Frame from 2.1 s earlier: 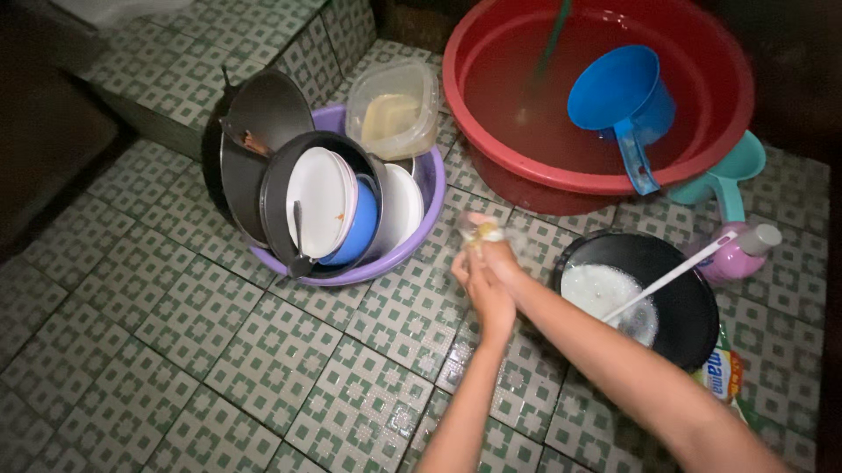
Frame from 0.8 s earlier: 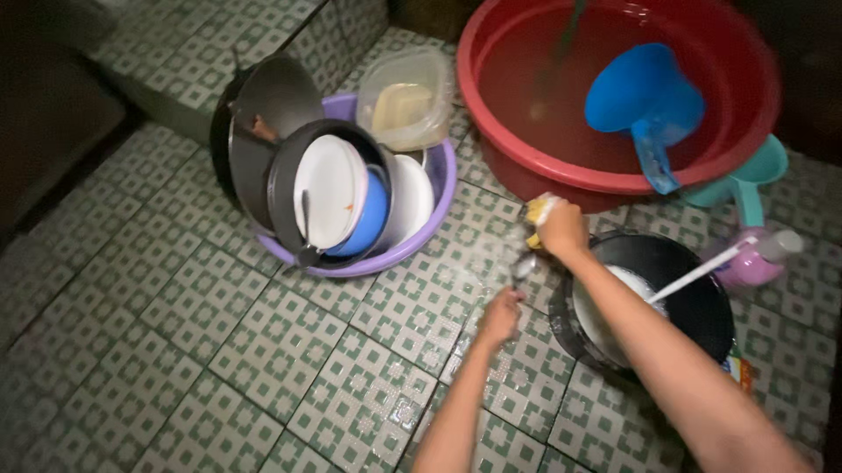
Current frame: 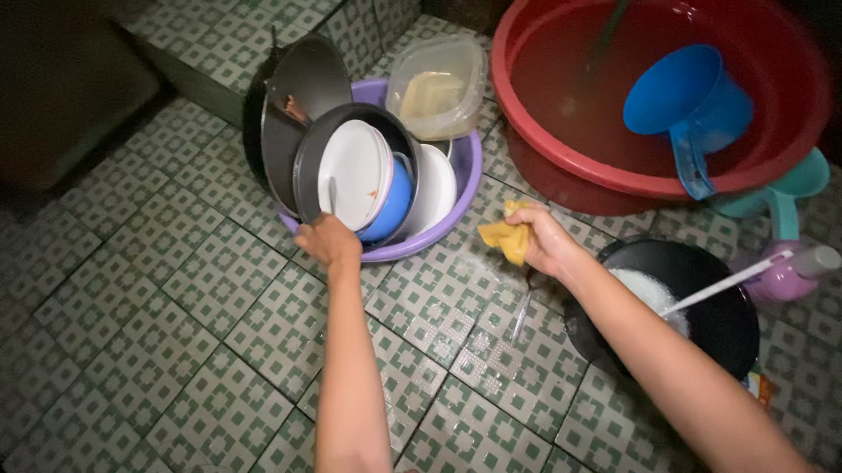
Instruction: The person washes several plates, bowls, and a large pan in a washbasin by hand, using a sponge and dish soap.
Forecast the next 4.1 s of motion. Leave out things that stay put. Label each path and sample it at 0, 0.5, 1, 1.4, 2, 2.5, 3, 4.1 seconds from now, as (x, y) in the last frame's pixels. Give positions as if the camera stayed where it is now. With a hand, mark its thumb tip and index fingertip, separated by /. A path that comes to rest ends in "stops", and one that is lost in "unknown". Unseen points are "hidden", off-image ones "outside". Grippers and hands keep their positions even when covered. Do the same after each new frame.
yellow sponge cloth: (508, 234) (491, 183) (502, 256) (508, 227) (513, 247) (534, 230) (544, 222) (519, 225)
metal spoon: (331, 204) (438, 141) (471, 194) (469, 180) (478, 191) (484, 183) (548, 200) (504, 279)
left hand: (335, 226)/(327, 221) (451, 182)/(455, 163) (476, 219)/(487, 219) (487, 210)/(497, 200) (489, 216)/(499, 210) (510, 227)/(509, 210) (521, 243)/(530, 234) (349, 245)/(340, 237)
right hand: (511, 217)/(504, 211) (498, 189)/(507, 165) (497, 269)/(500, 260) (497, 246)/(493, 211) (499, 252)/(493, 248) (523, 240)/(525, 233) (539, 216)/(538, 206) (506, 210)/(507, 215)

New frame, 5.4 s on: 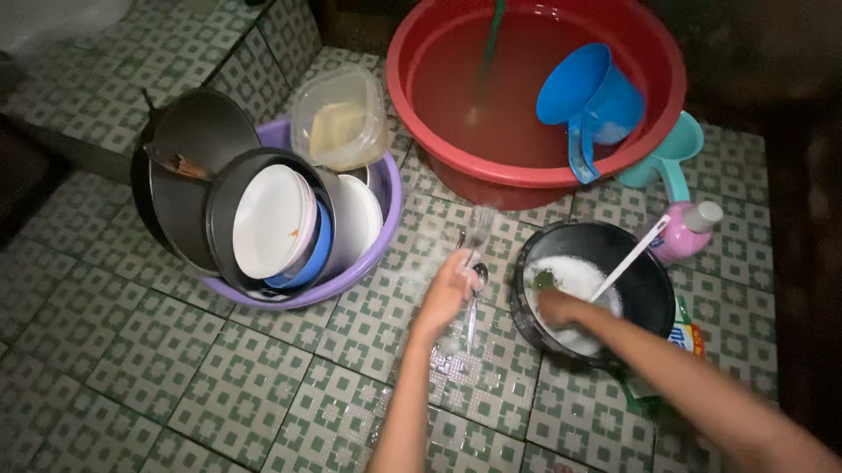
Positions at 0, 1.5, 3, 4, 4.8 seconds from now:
yellow sponge cloth: hidden (472, 238) (448, 244) (459, 206) (497, 207)
metal fork: (475, 239) (465, 277) (417, 323) stops
white plate: (268, 221) (268, 221) (260, 220) (413, 194) (421, 206)
left hand: (463, 276)/(474, 256) (468, 286)/(481, 283) (301, 218)/(296, 223) (429, 252)/(425, 253) (449, 265)/(381, 243)
right hand: (530, 319)/(522, 314) (455, 217)/(454, 224) (430, 242)/(438, 234) (453, 176)/(434, 170) (475, 230)/(466, 191)

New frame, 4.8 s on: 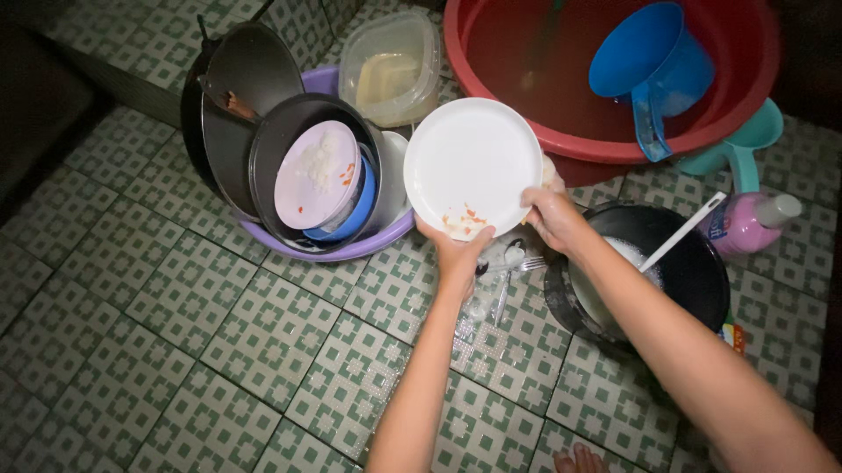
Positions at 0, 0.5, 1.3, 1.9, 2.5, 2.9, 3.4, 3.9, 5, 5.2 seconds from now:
yellow sponge cloth: (549, 177) (521, 191) (479, 212) (517, 207) outside (795, 408) (712, 346) (635, 256) (587, 263) (587, 263)
white plate: (472, 168) (484, 165) (438, 144) (501, 136) outside (818, 349) outside stops
pink plate: (317, 175) (317, 175) (320, 174) (314, 171) (611, 218) (641, 407) (646, 403) (600, 349) stops
small black basin: (639, 275) (639, 275) (639, 275) (639, 275) (639, 275) (639, 275) (639, 275) (575, 220) (569, 227) (569, 227)
green and white dish soap pouch: (732, 338) (732, 338) (732, 338) (732, 338) (732, 338) (732, 338) (732, 338) (732, 338) (704, 335) (737, 310)
left hand: (491, 232)/(422, 204) (459, 210)/(425, 191) (326, 209)/(303, 224) (329, 204)/(295, 206) (574, 285)/(524, 262) (573, 395)/(570, 361) (591, 377)/(595, 348) (555, 340)/(551, 311) (638, 368)/(656, 356) (716, 341)/(727, 318)
right hand: (523, 199)/(517, 158) (515, 217)/(508, 184) (468, 198)/(472, 167) (520, 175)/(528, 152) outside outside (719, 303)/(700, 313) (638, 247)/(663, 242) (714, 301)/(715, 303) (763, 300)/(765, 297)

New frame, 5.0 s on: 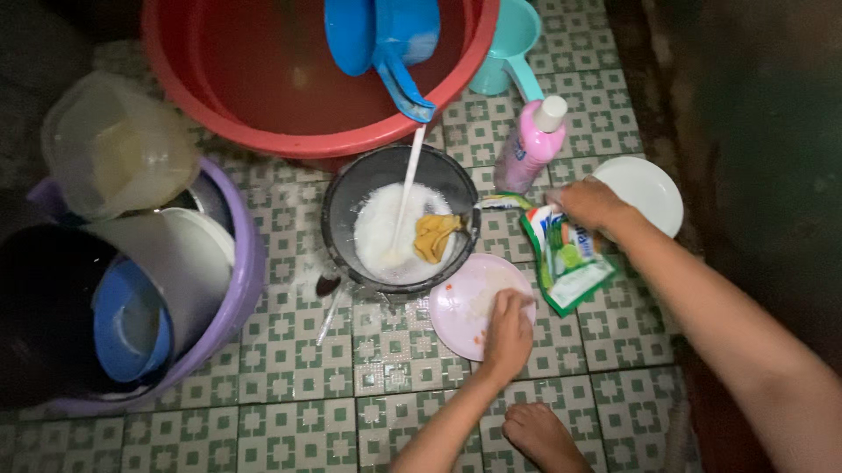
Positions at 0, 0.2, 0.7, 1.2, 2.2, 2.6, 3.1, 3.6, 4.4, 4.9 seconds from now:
green and white dish soap pouch: (563, 247) (567, 226) (582, 237) (582, 237) (587, 229) (587, 233) (587, 237) (587, 243) (593, 243) (596, 246)
left hand: (522, 316)/(530, 297) (563, 264)/(563, 237) (588, 251)/(584, 227) (572, 258)/(577, 222) (576, 288)/(579, 237) (573, 293)/(583, 241) (573, 285)/(576, 237) (577, 283)/(571, 239) (581, 287)/(578, 254) (572, 285)/(574, 252)
right hand: (558, 211)/(561, 211) (586, 199)/(586, 194) (594, 255)/(589, 247) (585, 260)/(582, 227) (588, 254)/(595, 221) (588, 250)/(592, 225) (588, 267)/(584, 238) (582, 296)/(582, 247) (588, 285)/(579, 278) (586, 283)/(578, 277)

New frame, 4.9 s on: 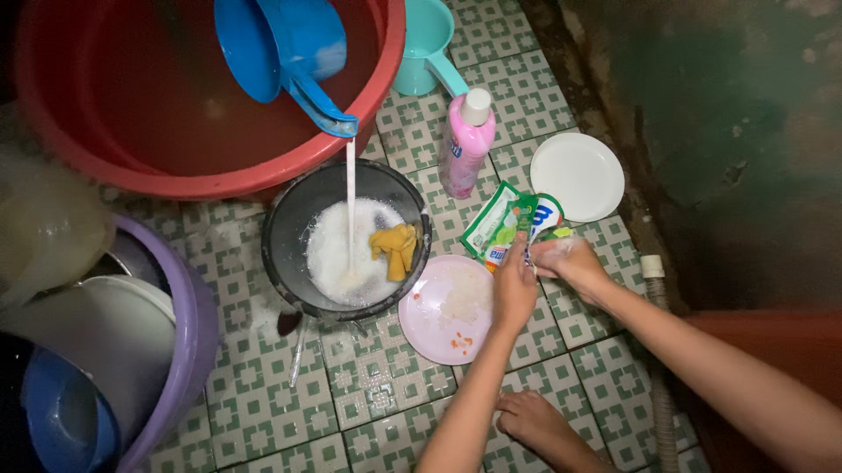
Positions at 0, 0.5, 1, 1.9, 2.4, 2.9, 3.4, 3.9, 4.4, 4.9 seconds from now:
green and white dish soap pouch: (539, 223) (539, 222) (535, 219) (531, 220) (511, 222) (518, 205) (503, 195) (421, 200) (187, 316) (229, 300)
blue water dipper: (280, 46) (280, 46) (280, 46) (280, 46) (280, 46) (280, 46) (280, 46) (280, 46) (280, 46) (243, 55)
left hand: (526, 265)/(521, 233) (521, 266)/(520, 237) (520, 265)/(519, 235) (526, 261)/(515, 243) (501, 245)/(499, 240) (537, 219)/(528, 209) (490, 204)/(480, 196) (411, 167)/(408, 149) (175, 287)/(148, 268) (186, 268)/(148, 253)
right hand: (540, 259)/(531, 254) (536, 260)/(526, 255) (534, 260)/(527, 254) (530, 264)/(530, 256) (542, 253)/(551, 249) (539, 227)/(550, 225) (564, 198)/(575, 194) (467, 178)/(469, 170) (244, 114)/(254, 109) (291, 110)/(298, 88)

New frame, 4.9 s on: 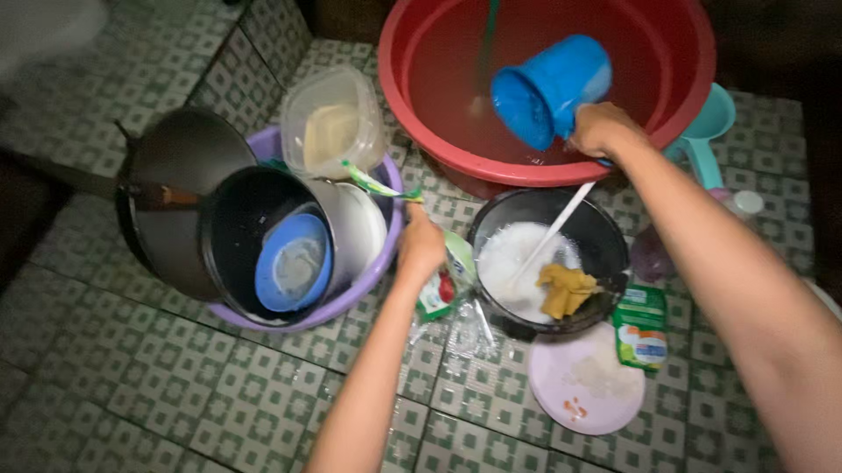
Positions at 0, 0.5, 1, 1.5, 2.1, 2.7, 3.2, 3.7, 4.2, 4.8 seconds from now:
green and white dish soap pouch: (441, 267) (455, 250) (453, 249) (456, 255) (447, 242) (457, 285) (449, 309) stops
blue water dipper: (553, 92) (524, 121) (522, 139) (524, 141) (536, 116) (514, 113) stops
left hand: (432, 226)/(414, 201) (451, 202)/(443, 189) (461, 209)/(444, 202) (458, 211)/(448, 218) (443, 228)/(434, 233) (439, 286)/(433, 262) (424, 313)/(423, 287) (431, 300)/(427, 290) (444, 309)/(446, 301) (432, 307)/(438, 295)
right hand: (568, 150)/(582, 136) (559, 205)/(561, 192) (557, 232)/(563, 190) (558, 237)/(566, 187) (550, 188)/(558, 189) (474, 275)/(473, 268) (478, 301)/(484, 295) (489, 314)/(493, 315) (477, 306)/(484, 305) (482, 304)/(474, 295)

